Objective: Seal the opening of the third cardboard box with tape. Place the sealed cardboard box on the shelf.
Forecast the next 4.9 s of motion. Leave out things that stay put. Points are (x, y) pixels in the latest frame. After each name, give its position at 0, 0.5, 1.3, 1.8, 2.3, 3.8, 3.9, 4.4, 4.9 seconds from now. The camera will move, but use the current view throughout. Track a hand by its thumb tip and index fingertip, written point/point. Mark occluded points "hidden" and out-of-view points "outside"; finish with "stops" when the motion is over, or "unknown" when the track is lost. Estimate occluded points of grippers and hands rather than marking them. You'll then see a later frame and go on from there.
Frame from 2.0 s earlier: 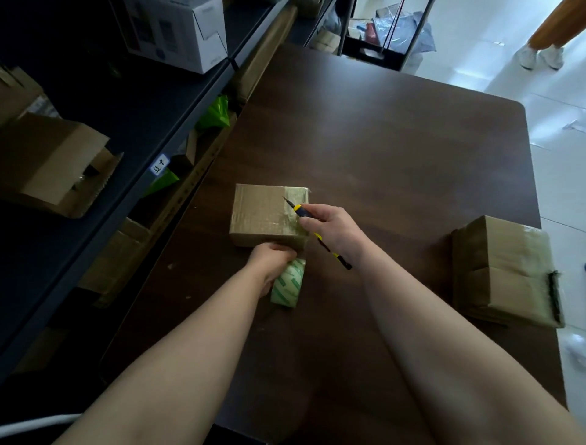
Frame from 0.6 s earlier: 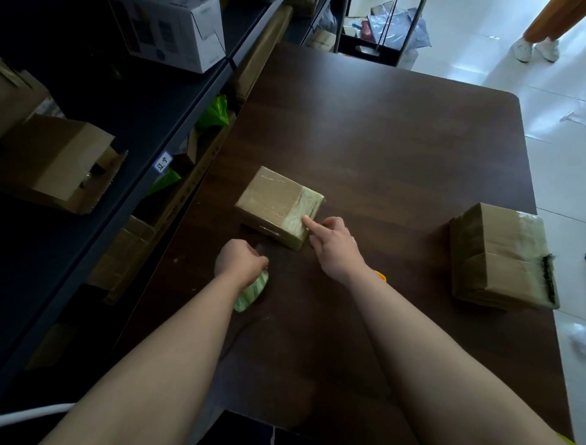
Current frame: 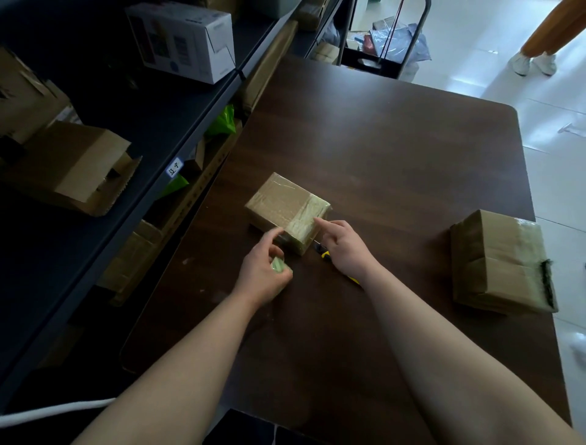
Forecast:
small cardboard box with shipping label: (287, 212) (288, 210) (286, 213) (288, 220) (285, 225) (291, 198) (291, 197) (291, 204) (288, 202)
green-printed clear tape roll: (276, 270) (280, 287) stops
left hand: (289, 269)/(287, 241) (298, 240)/(292, 227) (266, 180)/(262, 193) (270, 187)/(265, 209) (296, 172)/(294, 194) (284, 183)/(272, 185) (285, 183)/(274, 188) (275, 182)/(274, 179) (259, 201)/(261, 196)
right hand: (328, 233)/(315, 219) (347, 238)/(336, 220) (312, 166)/(302, 180) (317, 183)/(310, 195) (329, 190)/(316, 189) (308, 183)/(311, 191) (306, 181)/(309, 191) (314, 190)/(313, 193) (310, 205)/(310, 207)

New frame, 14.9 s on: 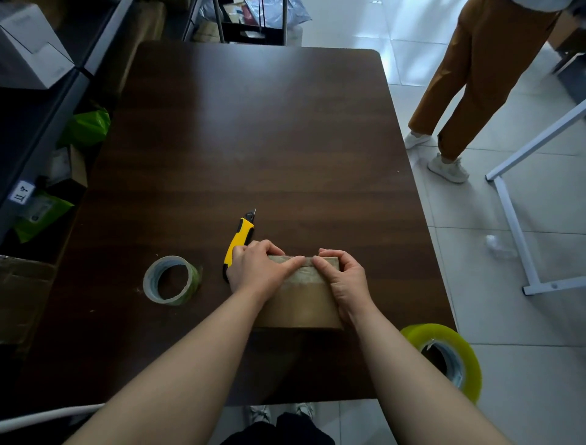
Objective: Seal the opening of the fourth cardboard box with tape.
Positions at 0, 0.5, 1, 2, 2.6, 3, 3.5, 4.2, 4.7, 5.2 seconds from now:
green-printed clear tape roll: (171, 281) (171, 281) (171, 281) (238, 195) (259, 210) (270, 219) (306, 235) (371, 262) (363, 270) (362, 273)
left hand: (305, 254)/(282, 257) (294, 254)/(283, 257) (237, 246)/(235, 223) (192, 202)/(193, 192) (227, 193)/(221, 201) (246, 208)/(237, 199) (265, 216)/(258, 217) (282, 242)/(277, 247) (276, 251)/(271, 255) (278, 252)/(263, 252)
right hand: (311, 259)/(317, 256) (329, 261)/(322, 251) (339, 255)/(337, 236) (233, 223)/(224, 209) (258, 217)/(255, 205) (263, 214)/(257, 213) (298, 219)/(309, 230) (350, 244)/(369, 257) (340, 252)/(359, 264) (336, 253)/(355, 264)

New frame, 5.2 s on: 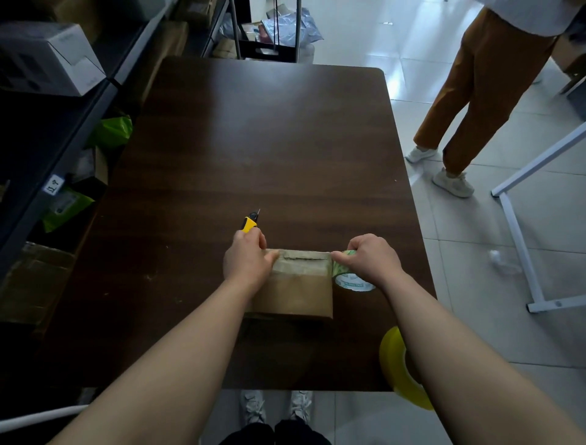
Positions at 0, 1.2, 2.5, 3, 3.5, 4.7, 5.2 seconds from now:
brown cardboard box with torn edge: (292, 284) (191, 286) (162, 246) (155, 247) stops
green-printed clear tape roll: (354, 272) (268, 281) (251, 280) (251, 280) (244, 289) (227, 303) (217, 309)
yellow and black utility knife: (247, 227) (247, 227) (235, 207) (253, 238) (254, 280) (274, 265) (277, 268)
left hand: (276, 247)/(262, 246) (225, 269)/(213, 238) (191, 242)/(176, 212) (204, 279)/(191, 298) (224, 278)/(208, 282) (220, 280)/(216, 279) (214, 281)/(207, 276)
right hand: (330, 250)/(347, 261) (260, 262)/(269, 277) (244, 224)/(240, 210) (244, 242)/(254, 212) (248, 282)/(243, 274) (269, 264)/(240, 261) (229, 261)/(212, 239)

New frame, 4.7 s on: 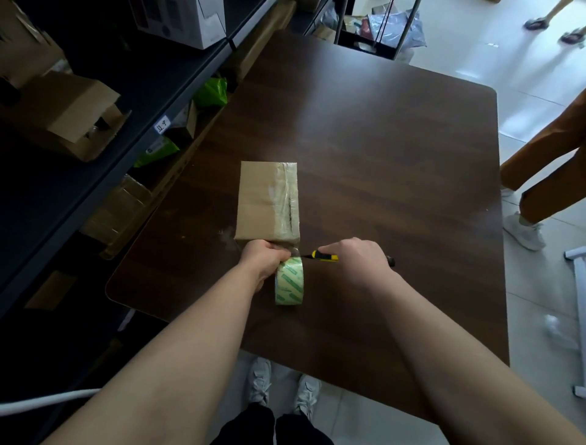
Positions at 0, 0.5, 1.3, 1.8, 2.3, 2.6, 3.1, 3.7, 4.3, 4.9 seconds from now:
green-printed clear tape roll: (289, 281) (277, 283) (286, 262) (304, 207) (299, 184) (292, 188) (292, 192) (288, 193) (328, 242) (321, 248)
left hand: (291, 256)/(288, 254) (286, 256)/(277, 249) (282, 228)/(273, 234) (281, 185)/(277, 189) (249, 136)/(244, 144) (254, 140)/(248, 146) (261, 152)/(253, 156) (254, 154)/(257, 151) (251, 158)/(260, 155) (251, 158)/(259, 153)
right hand: (347, 256)/(317, 244) (309, 240)/(298, 214) (315, 209)/(302, 193) (302, 203)/(306, 208) (294, 156)/(313, 182) (286, 154)/(295, 177) (285, 155)/(290, 176) (279, 156)/(283, 177) (321, 206)/(330, 230) (319, 215)/(327, 241)

